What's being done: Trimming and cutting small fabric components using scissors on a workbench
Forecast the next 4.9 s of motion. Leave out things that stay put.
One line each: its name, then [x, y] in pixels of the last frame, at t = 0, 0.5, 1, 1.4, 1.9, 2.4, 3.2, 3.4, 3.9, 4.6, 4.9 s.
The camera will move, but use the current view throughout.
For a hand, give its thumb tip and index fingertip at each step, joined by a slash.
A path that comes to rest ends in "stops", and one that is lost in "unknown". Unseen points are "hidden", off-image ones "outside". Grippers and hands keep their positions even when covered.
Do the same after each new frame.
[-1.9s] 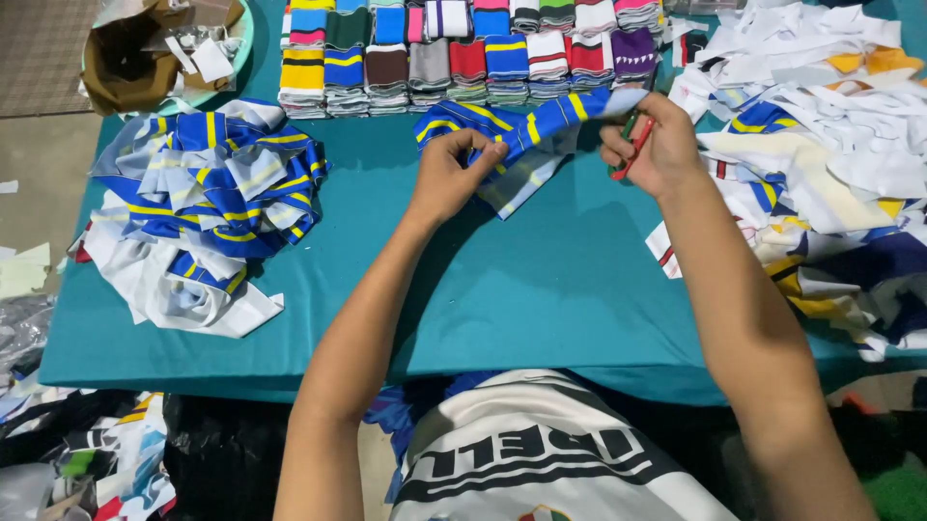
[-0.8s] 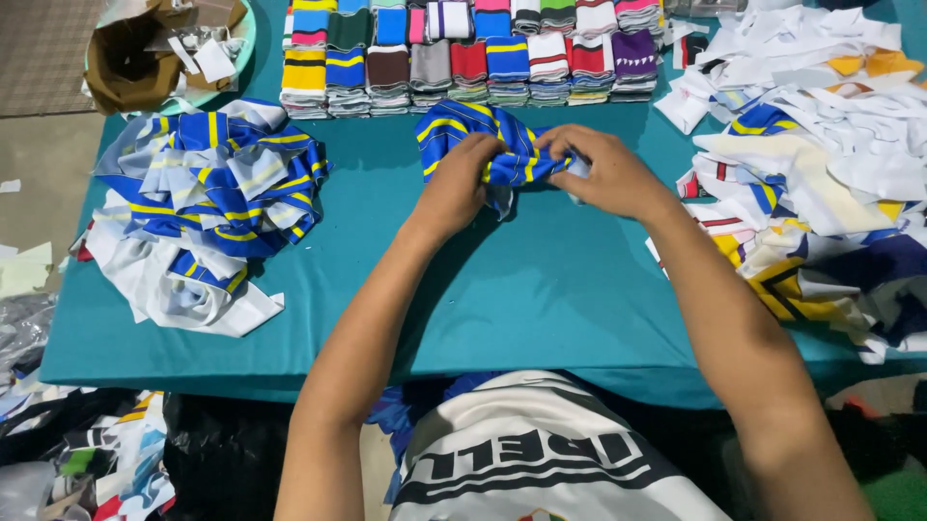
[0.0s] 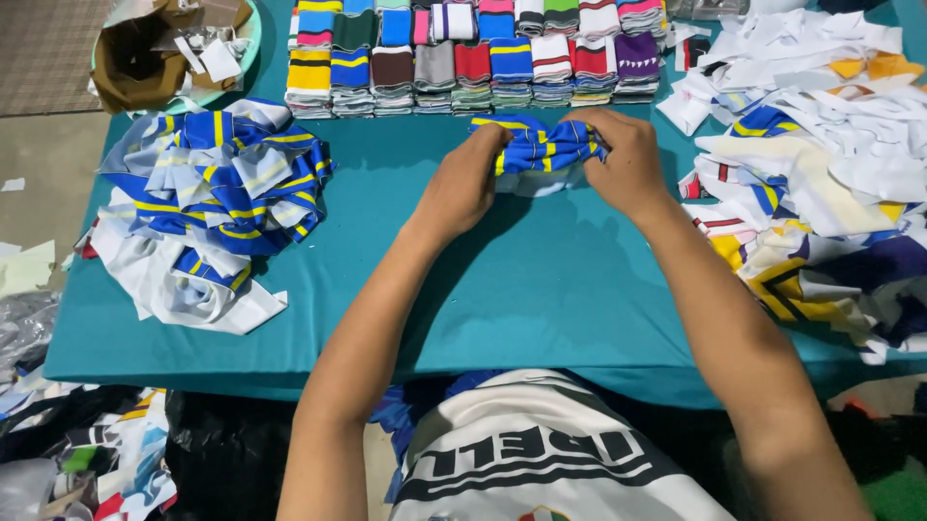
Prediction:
blue fabric piece with yellow stripes: [539, 151] [533, 164] [547, 150] [532, 139] [528, 151] [546, 148] [544, 152] [548, 154] [554, 92] [526, 135] [526, 136]
red-handled scissors: hidden hidden [623, 187] [618, 109] [618, 153] [658, 126] [645, 158] [646, 156] [647, 119] [641, 127] [621, 136]
left hand: [491, 165]/[513, 145] [481, 172]/[482, 157] [494, 172]/[500, 144] [489, 196]/[503, 152] [487, 176]/[441, 194] [473, 160]/[458, 140] [480, 182]/[471, 182] [484, 180]/[476, 181] [478, 141]/[468, 155] [487, 152]/[499, 129] [494, 177]/[513, 170]
right hand: [596, 147]/[559, 125] [566, 148]/[559, 126] [587, 143]/[561, 124] [617, 151]/[629, 83] [602, 172]/[614, 174] [612, 134]/[628, 131] [601, 173]/[640, 186] [601, 177]/[645, 189] [613, 92]/[618, 74] [612, 132]/[636, 120] [607, 139]/[622, 126]

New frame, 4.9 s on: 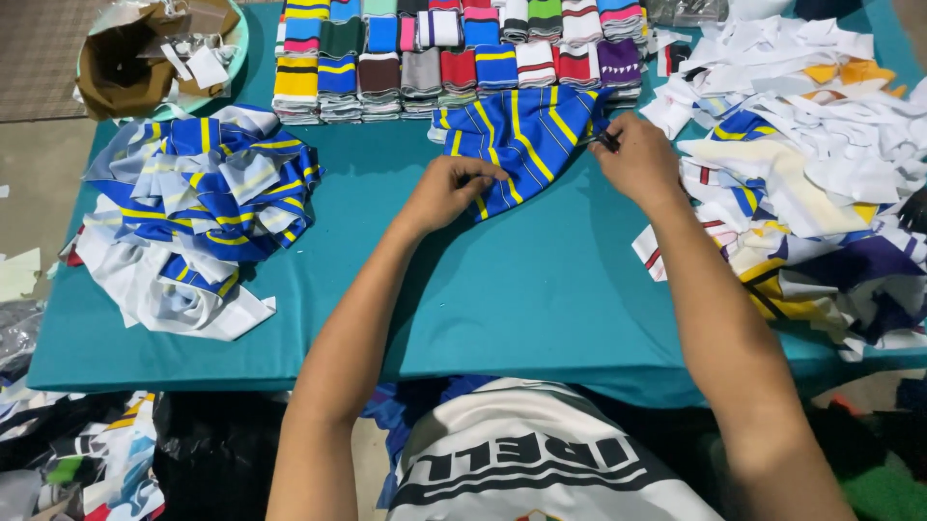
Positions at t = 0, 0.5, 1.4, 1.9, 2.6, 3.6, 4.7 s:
red-handled scissors: [611, 142] [630, 117] [620, 132] [669, 106] [646, 108] [571, 169] [637, 126]
left hand: [487, 182]/[505, 175] [467, 149]/[494, 137] [487, 156]/[497, 143] [498, 165]/[508, 143] [503, 180]/[517, 159] [506, 165]/[489, 110] [485, 154]/[504, 135]
right hand: [598, 145]/[613, 132] [621, 118]/[616, 110] [598, 148]/[597, 138] [646, 96]/[633, 94] [626, 118]/[630, 112] [540, 153]/[542, 112] [598, 126]/[637, 89]

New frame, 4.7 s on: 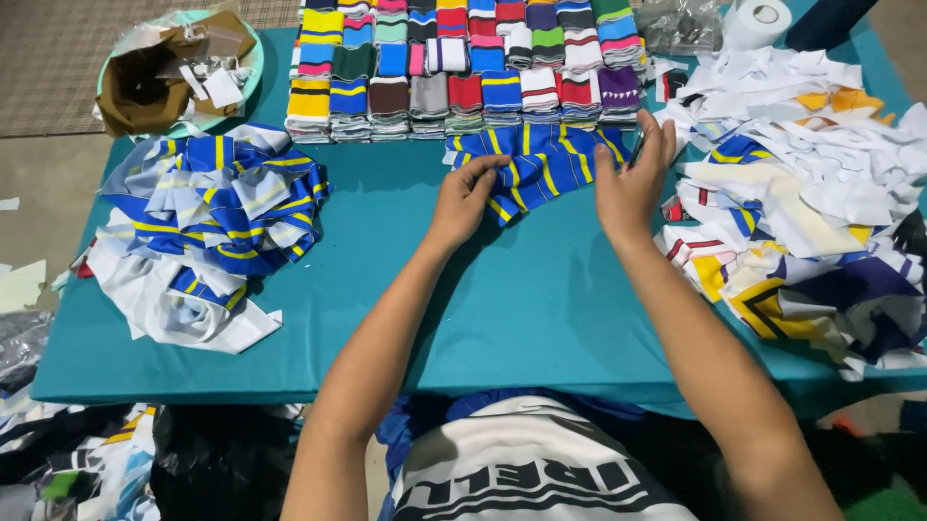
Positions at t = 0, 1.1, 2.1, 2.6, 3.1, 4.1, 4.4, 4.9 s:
blue fabric piece with yellow stripes: [539, 165] [533, 153] [534, 154] [529, 158] stops
red-handled scissors: [637, 148] [565, 186] [575, 193] [575, 196] [574, 194] [559, 182] [535, 189] [534, 202]
left hand: [490, 172]/[509, 155] [487, 167]/[503, 138] [513, 183]/[503, 137] [508, 174]/[512, 152] [509, 181]/[506, 150] [498, 176]/[499, 149] [498, 172]/[491, 135] [515, 189]/[511, 143]
right hand: [599, 147]/[637, 113] [534, 193]/[538, 179] [545, 178]/[541, 157] [539, 178]/[532, 163] [539, 183]/[535, 170] [555, 195]/[552, 173] [534, 199]/[523, 198] [534, 184]/[519, 203]

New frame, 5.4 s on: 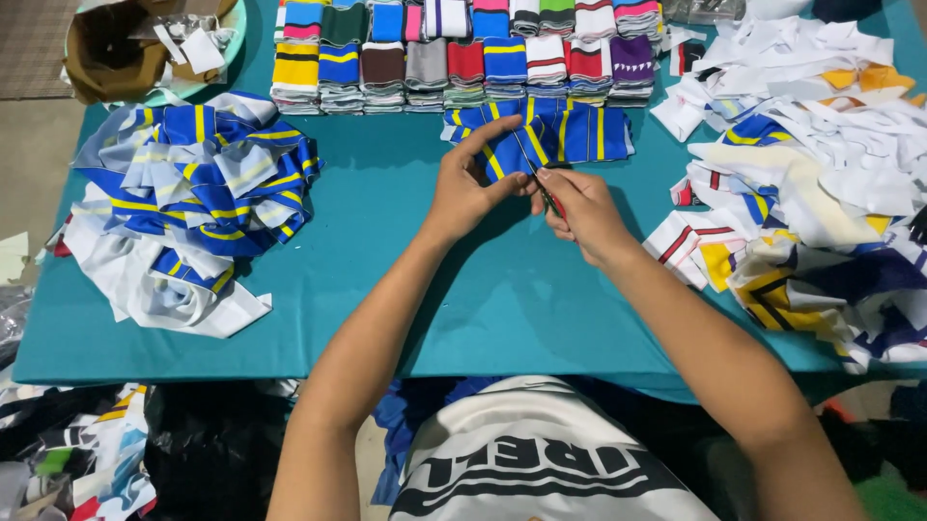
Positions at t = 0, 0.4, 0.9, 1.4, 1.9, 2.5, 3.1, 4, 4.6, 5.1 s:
left hand: [525, 175]/[518, 115] [524, 176]/[515, 110] [526, 176]/[514, 108] [531, 180]/[517, 107] [537, 184]/[526, 108] [538, 187]/[526, 106] [536, 189]/[526, 109] [543, 205]/[534, 112] [546, 216]/[541, 115] [549, 224]/[548, 119]
right hand: [539, 170]/[525, 185] [542, 171]/[526, 181] [541, 171]/[527, 187] [541, 166]/[533, 190] [540, 167]/[537, 190] [542, 167]/[536, 185] [544, 165]/[537, 187] [549, 165]/[543, 187] [547, 165]/[542, 187] [548, 163]/[549, 190]

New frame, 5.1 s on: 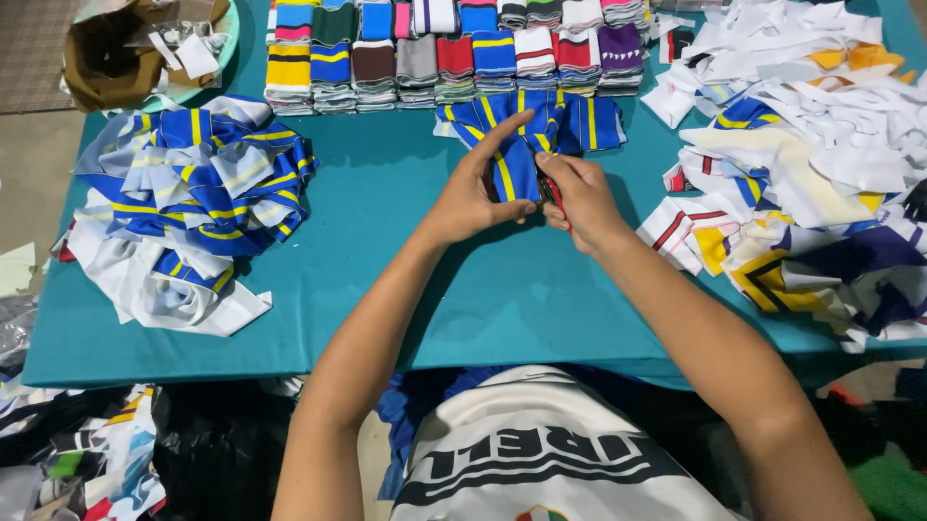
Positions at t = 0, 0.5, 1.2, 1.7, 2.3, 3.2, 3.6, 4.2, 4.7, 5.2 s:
red-handled scissors: [550, 185] [578, 142] [571, 142] [625, 102] [578, 120] [535, 174] stops
left hand: [540, 215]/[533, 111] [462, 120]/[480, 100] [469, 129]/[480, 117] [480, 139]/[460, 80] [490, 152]/[479, 103] [517, 165]/[499, 107] [514, 162]/[495, 102] [518, 169]/[501, 104] [525, 179]/[510, 109] [520, 173]/[499, 100]
right hand: [537, 155]/[539, 182] [550, 151]/[567, 123] [562, 147]/[565, 134] [609, 97]/[602, 94] [568, 130]/[550, 118] [531, 151]/[525, 176] [531, 151]/[528, 180] [533, 149]/[527, 173] [534, 149]/[529, 172] [535, 148]/[531, 181]

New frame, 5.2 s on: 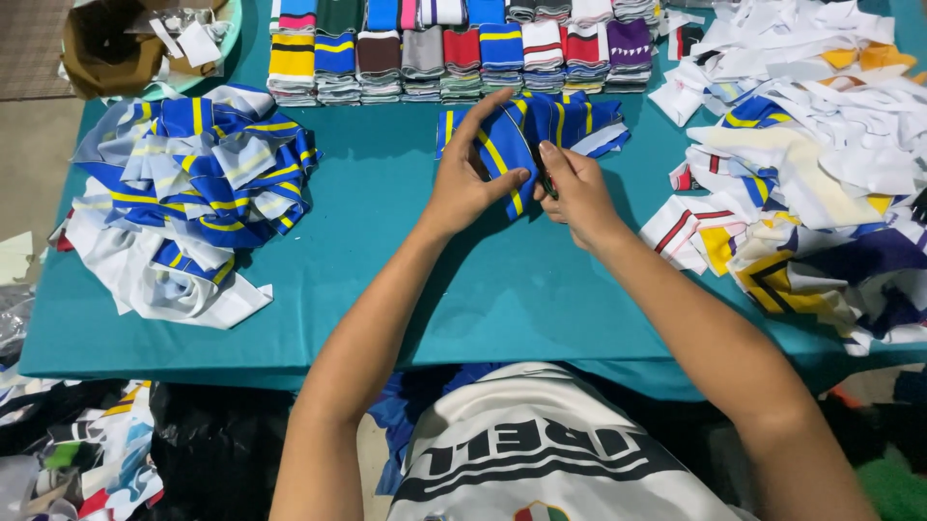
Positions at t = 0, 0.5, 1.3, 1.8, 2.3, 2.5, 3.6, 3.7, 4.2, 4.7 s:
blue fabric piece with yellow stripes: [524, 142] [524, 145] [525, 147] [524, 149] [526, 149] [526, 150] [507, 118] [524, 133] stops
red-handled scissors: [543, 172] [542, 173] [547, 172] [548, 173] [547, 172] [550, 171] [598, 115] [606, 107] [643, 113] [642, 115]
left hand: [528, 170]/[508, 96] [529, 172]/[502, 87] [538, 190]/[520, 96] [533, 194]/[522, 96] [536, 193]/[521, 94] [538, 197]/[526, 96] [451, 122]/[445, 78] [482, 125]/[477, 89] [467, 133]/[475, 99] [501, 148]/[504, 106]
right hand: [544, 145]/[539, 179] [542, 144]/[541, 176] [545, 141]/[556, 174] [545, 141]/[546, 171] [544, 140]/[552, 171] [546, 140]/[545, 168] [582, 119]/[584, 114] [588, 121]/[593, 112] [631, 114]/[617, 101] [620, 104]/[625, 99]

